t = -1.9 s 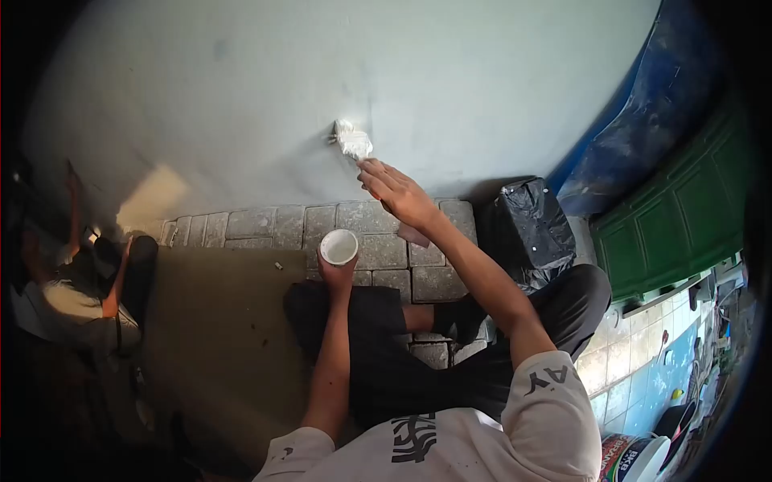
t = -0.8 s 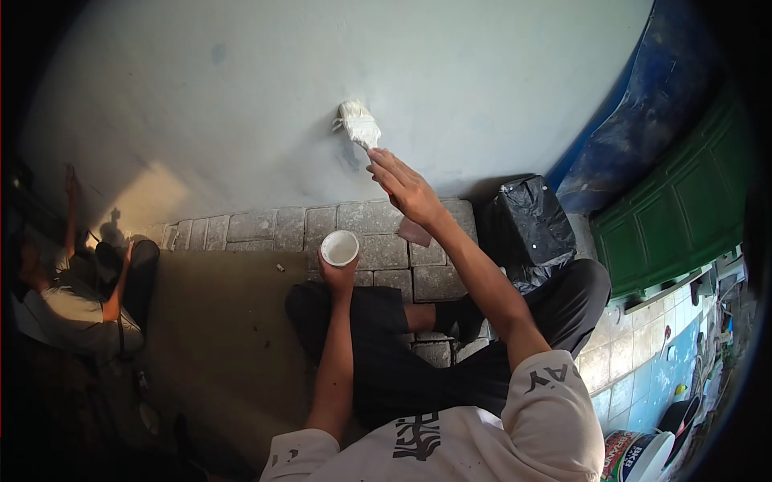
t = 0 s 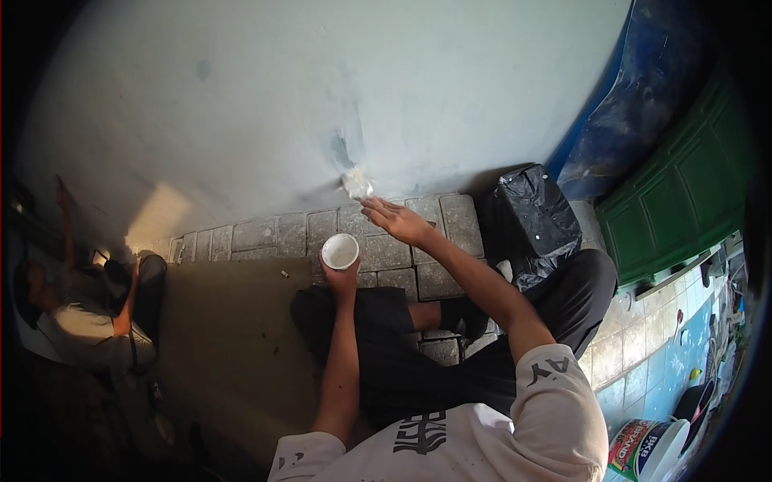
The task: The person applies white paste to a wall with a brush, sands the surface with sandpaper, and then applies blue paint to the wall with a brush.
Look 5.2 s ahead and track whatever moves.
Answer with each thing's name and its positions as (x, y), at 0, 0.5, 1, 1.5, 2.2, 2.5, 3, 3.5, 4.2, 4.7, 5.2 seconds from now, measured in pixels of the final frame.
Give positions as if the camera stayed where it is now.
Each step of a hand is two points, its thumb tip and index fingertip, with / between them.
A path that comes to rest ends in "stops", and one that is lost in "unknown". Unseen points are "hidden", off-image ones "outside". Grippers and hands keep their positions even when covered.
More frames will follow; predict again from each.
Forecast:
white paintbrush with red-tipped handle: (361, 189) (352, 158) (362, 177) (356, 180) (349, 216) (336, 216) (331, 223) (333, 219) (322, 214) (320, 223) (321, 223)
small cup of white paste: (340, 253) (341, 252) (341, 252) (342, 252) (340, 233) (327, 221) (322, 226) (322, 225) (312, 226) stops
left hand: (358, 253)/(331, 245) (359, 252)/(332, 244) (361, 252)/(335, 245) (361, 252)/(336, 245) (357, 232)/(333, 224) (344, 219)/(322, 214) (343, 223)/(325, 217) (344, 224)/(327, 219) (327, 223)/(305, 222) (328, 227)/(307, 224) (331, 227)/(316, 223)
right hand: (378, 221)/(365, 207) (373, 145)/(372, 140) (391, 143)/(386, 146) (388, 150)/(382, 153) (379, 211)/(374, 213) (363, 208)/(360, 208) (356, 210)/(353, 212) (358, 208)/(356, 209) (349, 206)/(346, 209) (344, 217)/(343, 218) (343, 218)/(341, 219)

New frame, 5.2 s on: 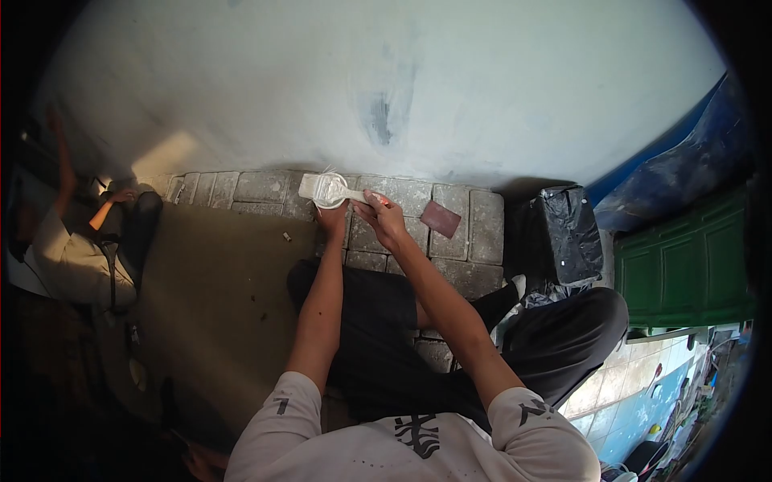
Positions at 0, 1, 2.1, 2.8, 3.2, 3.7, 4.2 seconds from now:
sandpaper piece, reddish with pale backing: (440, 219) (440, 219) (442, 220) (459, 209) (479, 189) (477, 177) hidden
left hand: (348, 197)/(332, 188) (351, 200)/(329, 191) (360, 243)/(361, 226) (345, 241)/(343, 226) (277, 324)/(260, 318) (316, 335)/(295, 329) unknown
right hand: (366, 193)/(363, 192) (368, 201)/(364, 199) (444, 229)/(463, 213) (459, 208)/(458, 202) (490, 194)/(481, 183) (492, 181)/(482, 171) unknown

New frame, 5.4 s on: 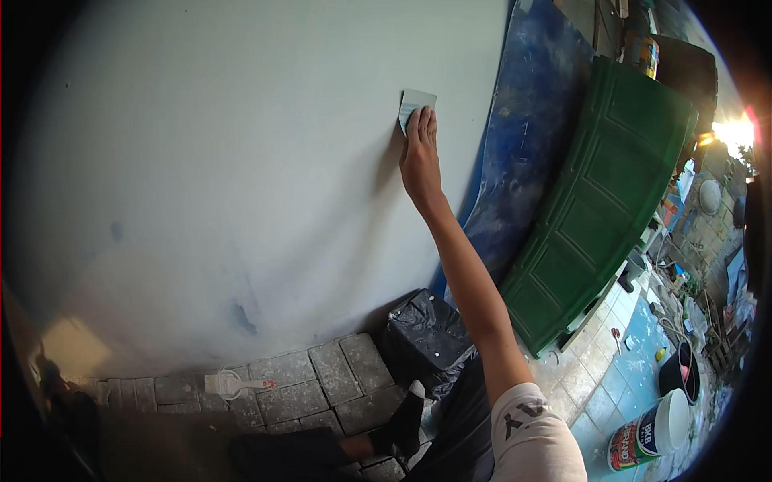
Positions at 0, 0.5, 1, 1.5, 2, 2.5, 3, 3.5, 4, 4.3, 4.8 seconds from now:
sandpaper piece, reddish with pale backing: (417, 112) (418, 129) (378, 130) (400, 128) (393, 129) (380, 134) (375, 186) (372, 228) (367, 245) (362, 263) (357, 277)
left hand: (246, 441)/(229, 439) (243, 448)/(228, 448) (215, 418)/(204, 410) (331, 376)/(331, 369) (322, 394)/(322, 387) (323, 347)/(319, 337) (315, 391)/(307, 381) (343, 357)/(336, 343) (357, 394)/(349, 382) (361, 401)/(352, 389) (354, 396)/(344, 385)
right hand: (410, 143)/(409, 109) (417, 155)/(416, 125) (373, 154)/(370, 128) (399, 159)/(394, 128) (397, 158)/(393, 126) (386, 165)/(376, 131) (371, 158)/(369, 132) (385, 247)/(365, 230) (378, 261)/(359, 246) (370, 283)/(350, 272) (364, 288)/(344, 278)

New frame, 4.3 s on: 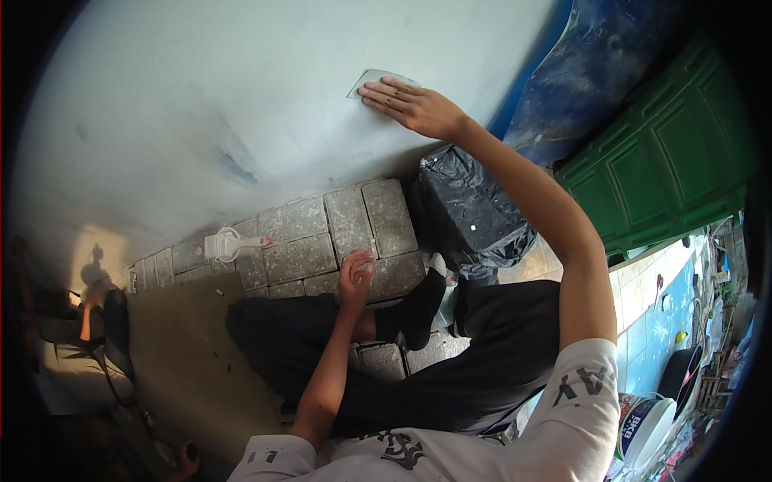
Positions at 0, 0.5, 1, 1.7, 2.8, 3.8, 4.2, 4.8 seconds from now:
sandpaper piece, reddish with pale backing: (382, 87) (374, 106) (367, 101) (362, 106) (318, 99) (299, 89) (262, 90) (264, 84)
left hand: (369, 269)/(362, 252) (362, 262)/(354, 246) (364, 261)/(356, 246) (361, 251)/(355, 237) (315, 104)/(302, 96) (300, 93)/(284, 100) (270, 87)/(257, 103) (267, 77)/(250, 86)
right hand: (393, 115)/(361, 99) (385, 122)/(353, 107) (382, 120)/(353, 101) (381, 128)/(350, 112) (384, 142)/(366, 130) (383, 212)/(380, 211) (389, 218)/(384, 218) (395, 223)/(392, 223)

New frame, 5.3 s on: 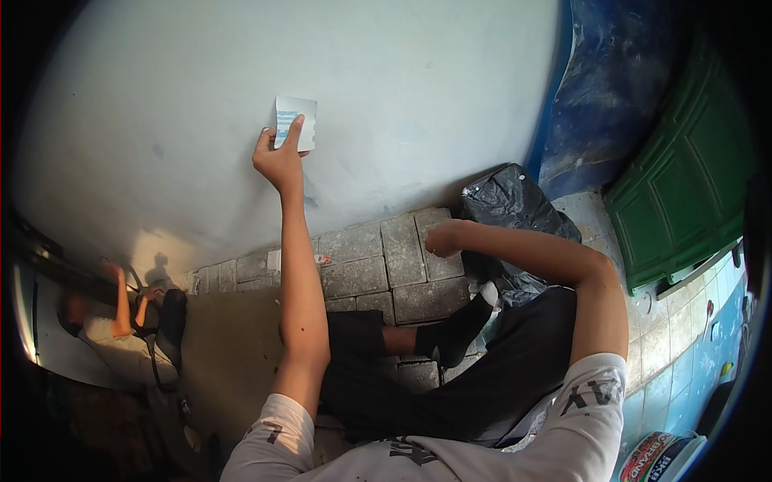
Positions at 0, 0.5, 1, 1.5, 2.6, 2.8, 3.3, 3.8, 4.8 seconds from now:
sandpaper piece, reddish with pale backing: (296, 124) (311, 129) (319, 136) (341, 151) (348, 134) (356, 135) (354, 146) (373, 151) (348, 162)
left hand: (304, 116)/(295, 129) (310, 122)/(301, 132) (321, 128)/(314, 134) (345, 144)/(334, 147) (347, 125)/(340, 137) (351, 125)/(346, 137) (349, 139)/(347, 148) (363, 159)/(367, 158) (330, 168)/(354, 149)
right hand: (440, 251)/(440, 251) (443, 256)/(443, 253) (442, 256)/(441, 254) (437, 255)/(437, 254) (442, 259)/(438, 256) (441, 259)/(440, 255) (419, 243)/(417, 237) (384, 177)/(366, 145) (372, 188)/(341, 171)

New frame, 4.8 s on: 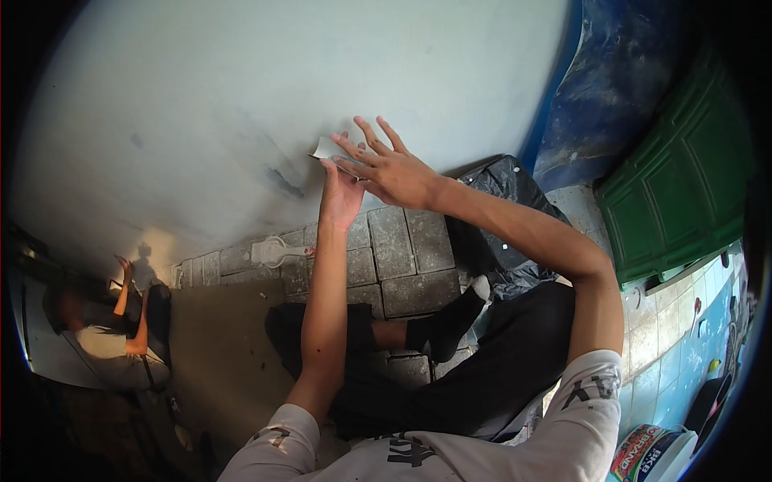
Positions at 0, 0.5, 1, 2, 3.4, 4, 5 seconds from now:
sandpaper piece, reddish with pale backing: (338, 151) (347, 159) (348, 128) (361, 69) (371, 274) (369, 274) (349, 85)
left hand: (319, 158)/(344, 136) (319, 162)/(342, 140) (328, 187)/(360, 172) (328, 265)/(359, 254) (358, 277)/(372, 261) (356, 272)/(357, 257) (339, 266)/(358, 256)
right hand: (364, 179)/(331, 160) (358, 188)/(341, 171) (369, 150)/(343, 128) (391, 93)/(360, 73) (373, 282)/(382, 277) (374, 283)/(365, 280) (372, 101)/(334, 86)

